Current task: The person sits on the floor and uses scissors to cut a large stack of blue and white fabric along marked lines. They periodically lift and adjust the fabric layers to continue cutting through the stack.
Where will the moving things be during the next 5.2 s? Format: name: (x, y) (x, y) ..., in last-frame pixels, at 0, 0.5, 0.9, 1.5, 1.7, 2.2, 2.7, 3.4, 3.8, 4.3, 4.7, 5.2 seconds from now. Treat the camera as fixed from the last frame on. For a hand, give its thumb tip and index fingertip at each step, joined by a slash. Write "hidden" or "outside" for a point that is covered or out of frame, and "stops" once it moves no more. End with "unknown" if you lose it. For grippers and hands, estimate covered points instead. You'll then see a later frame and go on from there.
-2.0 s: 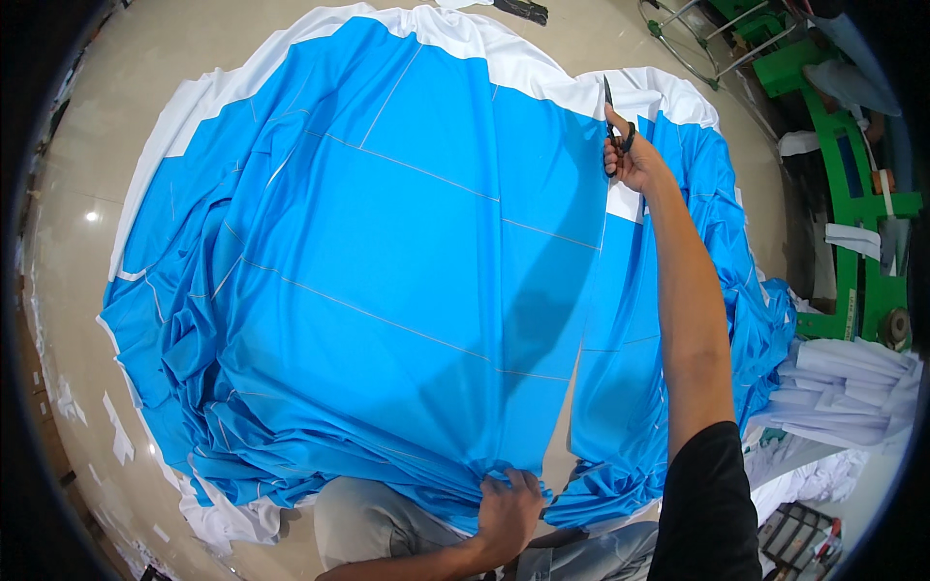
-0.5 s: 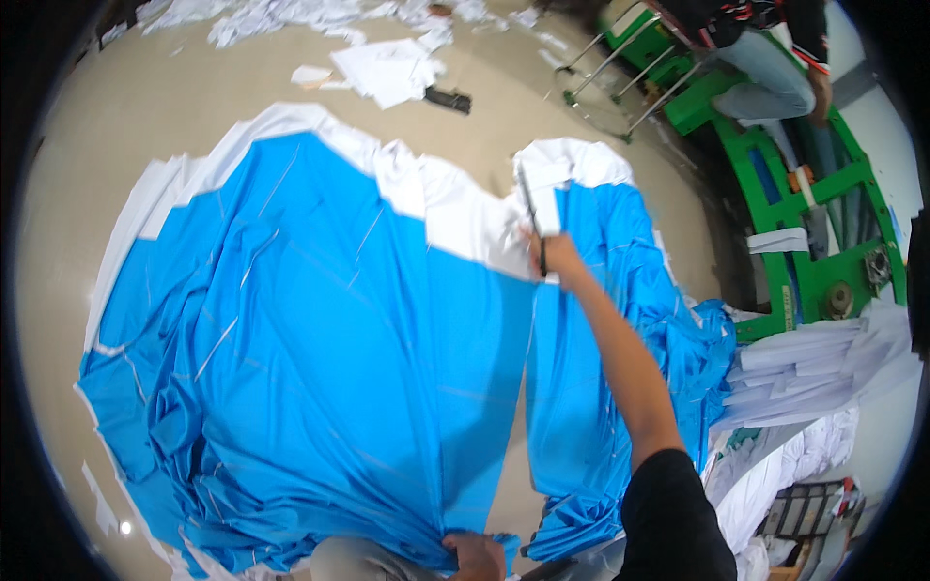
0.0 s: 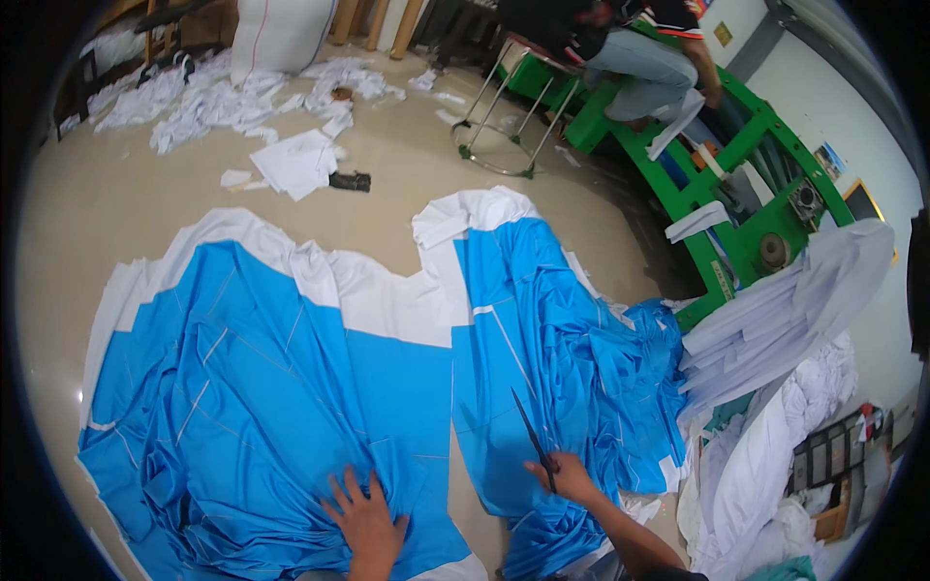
black scissors: (539, 447) (585, 495) (571, 488) (608, 476) (656, 496) hidden hidden hidden hidden hidden hidden hidden
smaller blue and white fabric piece: (269, 414) (226, 471) (56, 394) hidden (113, 432) stops
large blue and white fabric sheet: (549, 370) (549, 370) (549, 370) (549, 370) (549, 370) (533, 388) (483, 396) (409, 416) (376, 409) (417, 409) (402, 425) (384, 417)
left hand: (409, 524)/(376, 480) (302, 482)/(307, 452) unknown
right hand: (528, 467)/(545, 478) (570, 510)/(582, 519) (555, 507)/(571, 513) (594, 509)/(609, 508) (639, 519)/(649, 516) outside outside outside (570, 441)/(580, 426) (344, 433)/(347, 425) (564, 425)/(568, 416) (502, 301)/(524, 271)

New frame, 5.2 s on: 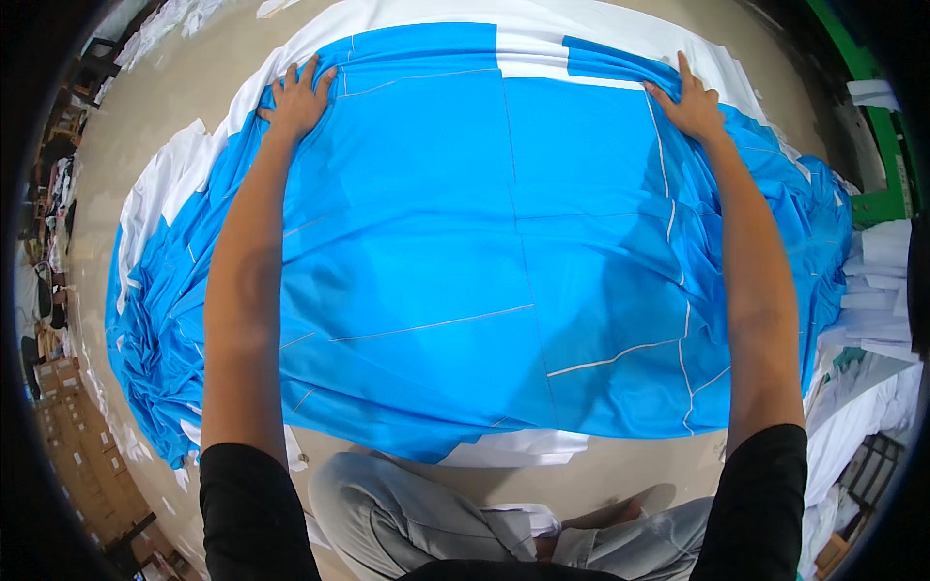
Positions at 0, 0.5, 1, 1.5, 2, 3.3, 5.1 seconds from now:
large blue and white fabric sheet: (487, 240) (479, 234) (455, 223) (458, 195) (502, 184) (494, 239) (494, 239)
left hand: (342, 83)/(320, 64) (307, 167)/(292, 133) (286, 226)/(273, 185) outside (285, 303)/(276, 222) (379, 405)/(362, 344) (551, 400)/(548, 400)
right hand: (651, 98)/(679, 66) (663, 171)/(667, 137) (657, 213)/(651, 148) (635, 9)/outside (710, 289)/(715, 255) (745, 485)/(755, 464) (586, 512)/(586, 498)

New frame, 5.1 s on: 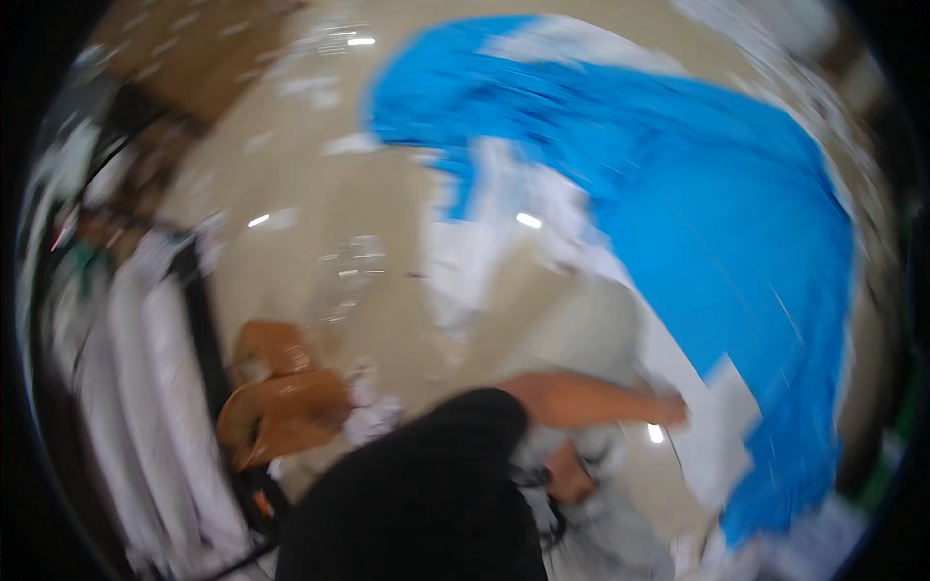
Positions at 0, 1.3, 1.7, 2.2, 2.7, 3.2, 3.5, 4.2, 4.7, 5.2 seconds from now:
black scissors: hidden (653, 488) (669, 457) (666, 463) (679, 455) (688, 444) (696, 436) (718, 414) (731, 400) (746, 385)
large blue and white fabric sheet: (697, 232) (723, 311) (708, 331) (695, 350) (694, 361) (692, 363) (693, 364) (697, 364) (700, 360) (703, 356)
left hand: (665, 424)/(665, 422) (676, 425)/(680, 426) (681, 428)/(682, 428) (684, 431)/(689, 429) (681, 436)/(688, 428) (679, 430)/(685, 426) (678, 428)/(685, 425) (678, 428)/(680, 422) stops
right hand: (604, 504)/(602, 500) (660, 497)/(628, 507) (659, 460)/(639, 475) (654, 461)/(638, 472) (661, 450)/(651, 459) (675, 441)/(665, 451) (683, 435)/(670, 444) (705, 412)/(693, 426) (722, 399)/(709, 418) (739, 382)/(725, 404)

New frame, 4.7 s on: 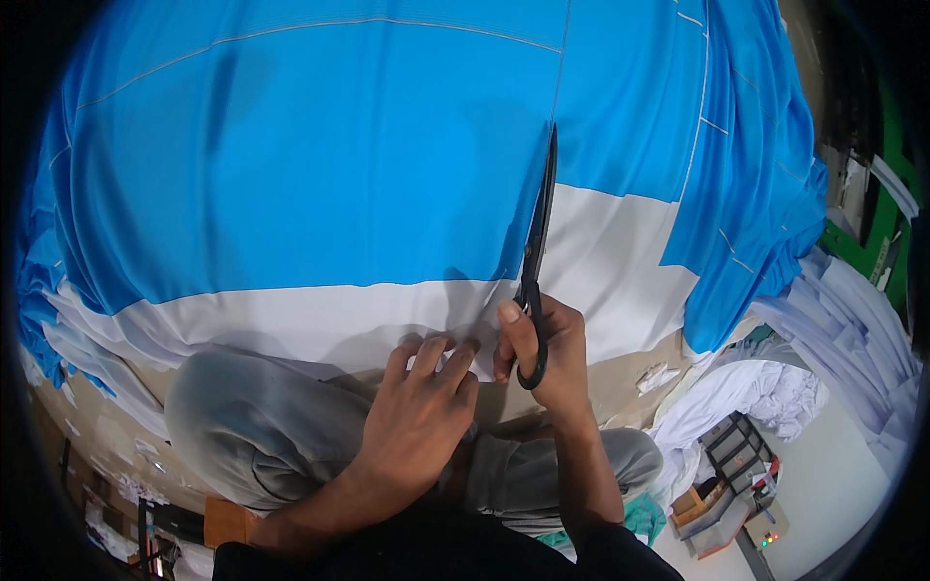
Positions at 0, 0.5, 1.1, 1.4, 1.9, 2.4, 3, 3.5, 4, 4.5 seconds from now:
black scissors: (533, 264) (547, 221) (554, 179) (562, 143) (566, 111) (580, 61) (586, 19) outside outside outside
large blue and white fabric sheet: (429, 174) (429, 165) (426, 155) (427, 147) (429, 137) (431, 127) (432, 116) (430, 111) (428, 104) (432, 97)
right hand: (504, 301)/(507, 337) (519, 247)/(521, 297) (526, 199)/(529, 259) (537, 154)/(535, 220) (544, 111)/(542, 186) (573, 51)/(556, 134) (567, 6)/(568, 89) outside/(572, 54) outside/(575, 14) outside

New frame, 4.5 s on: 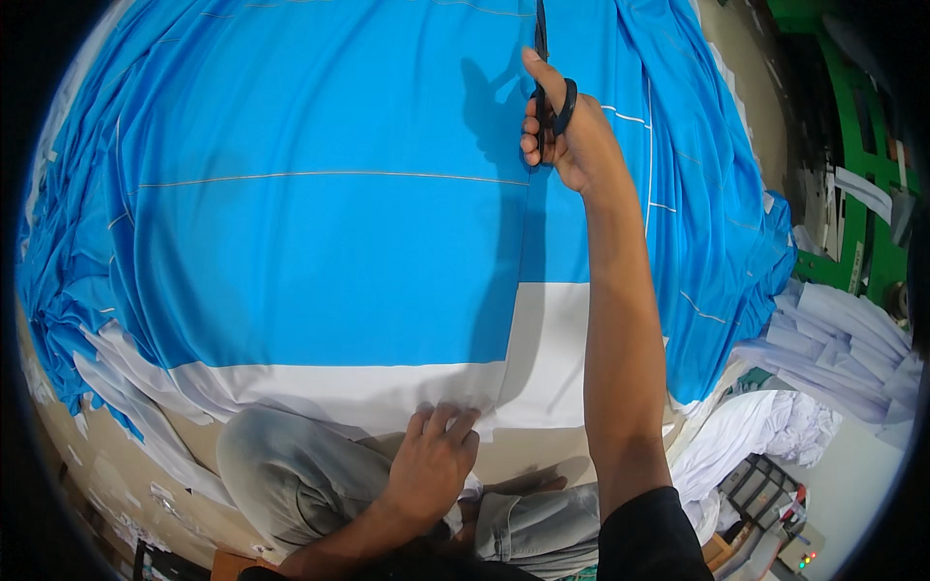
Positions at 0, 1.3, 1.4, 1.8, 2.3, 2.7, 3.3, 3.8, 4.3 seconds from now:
black scissors: (543, 70) (545, 20) (542, 21) (542, 3) outside (657, 95) (630, 390) (637, 241) (617, 306)
large blue and white fabric sheet: (432, 215) (432, 198) (431, 197) (432, 196) (432, 195) (430, 170) (463, 132) (474, 135) (445, 176)
left hand: (469, 458)/(463, 442) (470, 459)/(462, 445) (470, 459)/(462, 445) (472, 458)/(462, 444) (474, 458)/(463, 445) (268, 287)/(245, 227) (218, 462)/(185, 408) (178, 193)/(147, 154) (170, 289)/(128, 238)
right hand: (532, 57)/(530, 110) (525, 8)/(534, 51) (520, 11)/(532, 52) outside/(531, 32) outside/(536, 21) (617, 120)/(648, 123) (611, 416)/(634, 389) (603, 267)/(643, 248) (589, 332)/(626, 316)

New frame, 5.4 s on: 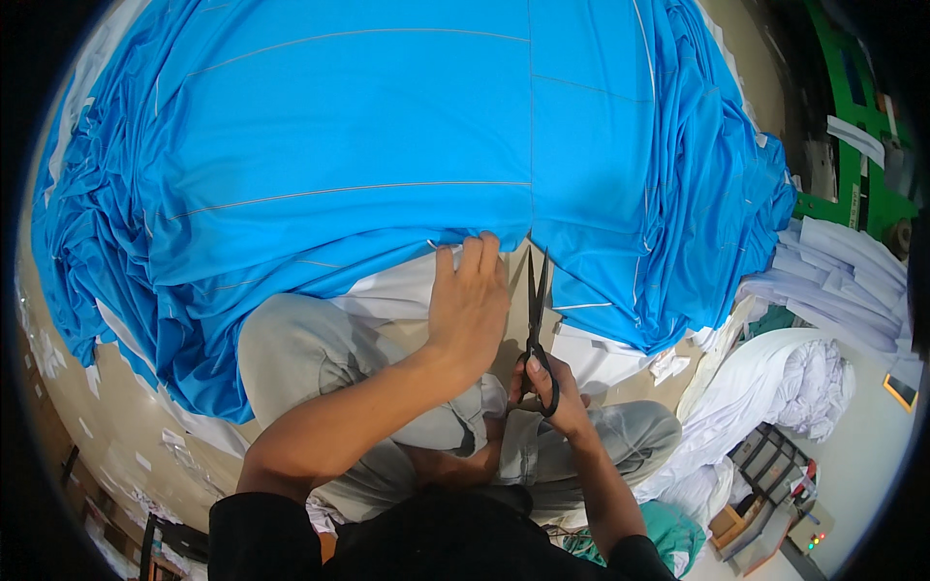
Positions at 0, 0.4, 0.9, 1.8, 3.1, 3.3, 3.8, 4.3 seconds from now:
black scissors: (535, 331) (552, 323) (529, 289) (533, 266) (539, 210) (540, 191) (540, 169) (540, 144)
large blue and white fabric sheet: (458, 160) (460, 160) (465, 168) stops
left hand: (500, 307)/(482, 255) (501, 307)/(486, 262) (494, 307)/(495, 260) (493, 312)/(495, 264) (502, 315)/(492, 276) stops
right hand: (531, 356)/(520, 376) (547, 346)/(532, 368) (522, 315)/(515, 335) (516, 286)/(514, 311) (522, 226)/(523, 265) (525, 205)/(527, 246) (526, 178)/(531, 219) (527, 149)/(531, 197)

